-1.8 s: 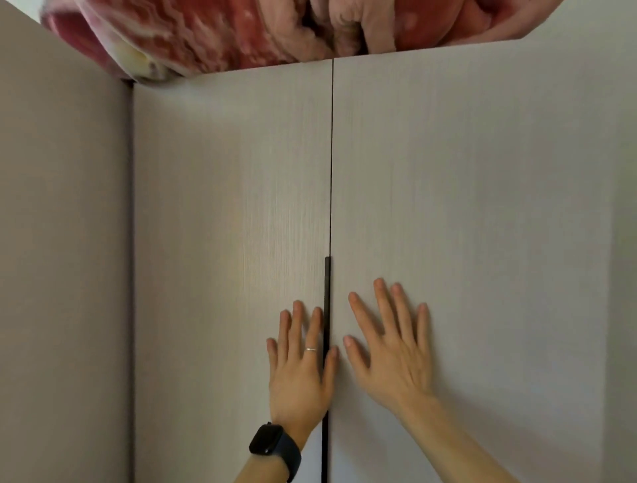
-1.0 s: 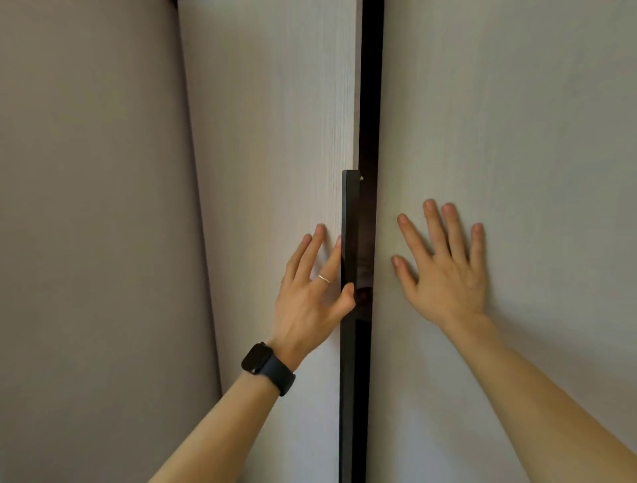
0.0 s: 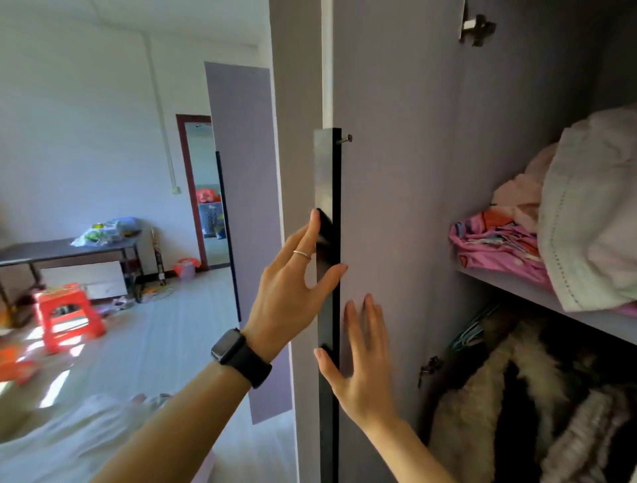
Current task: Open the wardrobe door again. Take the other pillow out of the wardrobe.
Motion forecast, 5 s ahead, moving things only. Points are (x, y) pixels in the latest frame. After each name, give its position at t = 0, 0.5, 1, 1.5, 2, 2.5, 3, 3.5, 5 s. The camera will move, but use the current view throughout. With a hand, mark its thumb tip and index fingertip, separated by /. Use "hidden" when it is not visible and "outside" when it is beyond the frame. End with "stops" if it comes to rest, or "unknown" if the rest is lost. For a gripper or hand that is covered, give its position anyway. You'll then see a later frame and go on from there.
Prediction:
wardrobe door with black handle: (390, 259) (370, 251) (436, 221) stops
left hand: (342, 268)/(314, 210) (296, 250)/(281, 213) (439, 367)/(452, 343) outside outside outside unknown
right hand: (316, 347)/(352, 299) (287, 329)/(314, 286) (518, 459)/(521, 416) outside outside outside unknown

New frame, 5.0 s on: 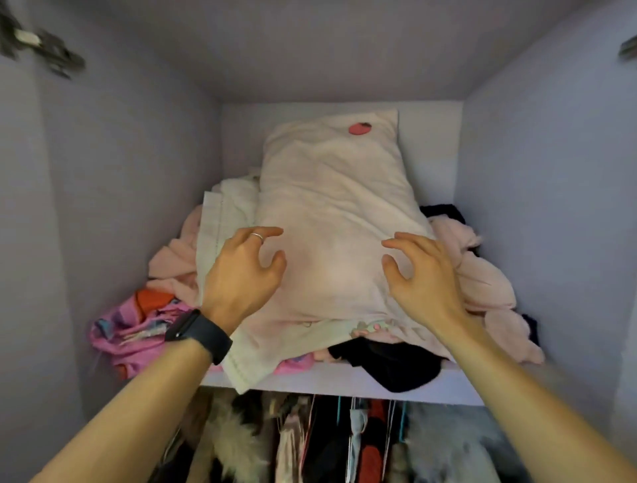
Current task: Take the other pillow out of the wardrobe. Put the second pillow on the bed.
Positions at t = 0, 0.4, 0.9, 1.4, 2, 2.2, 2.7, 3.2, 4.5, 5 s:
pink pillow with strawberry patch: (336, 229) (337, 215) (338, 215) (341, 215) (416, 229) (460, 281) outside hidden hidden hidden
left hand: (279, 253)/(282, 230) (294, 179)/(274, 176) (313, 187)/(280, 176) (312, 180)/(293, 167) (370, 182)/(347, 165) (404, 222)/(378, 202) outside/(567, 432) unknown
right hand: (388, 261)/(384, 246) (375, 179)/(399, 174) (359, 190)/(394, 180) (367, 184)/(390, 169) (461, 169)/(508, 136) (527, 210)/(591, 166) unknown

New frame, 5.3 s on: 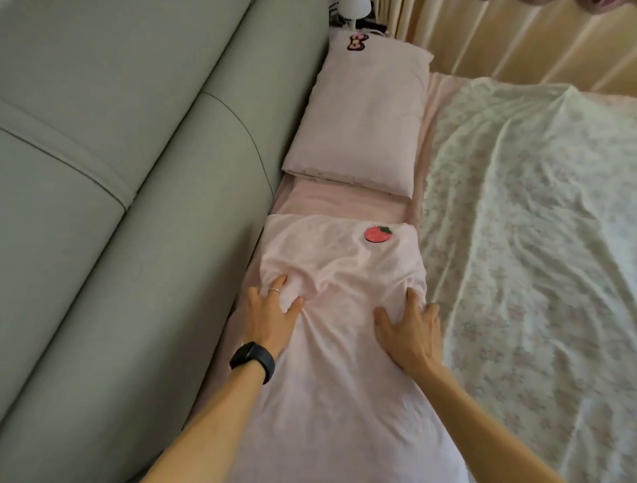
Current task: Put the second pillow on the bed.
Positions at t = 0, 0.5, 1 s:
pink pillow with strawberry patch: (338, 339) (316, 274) (313, 278)
left hand: (302, 297)/(284, 277) (285, 256)/(269, 236) (288, 258)/(269, 238)
right hand: (378, 308)/(408, 295) (344, 275)/(372, 262) (341, 276)/(369, 262)

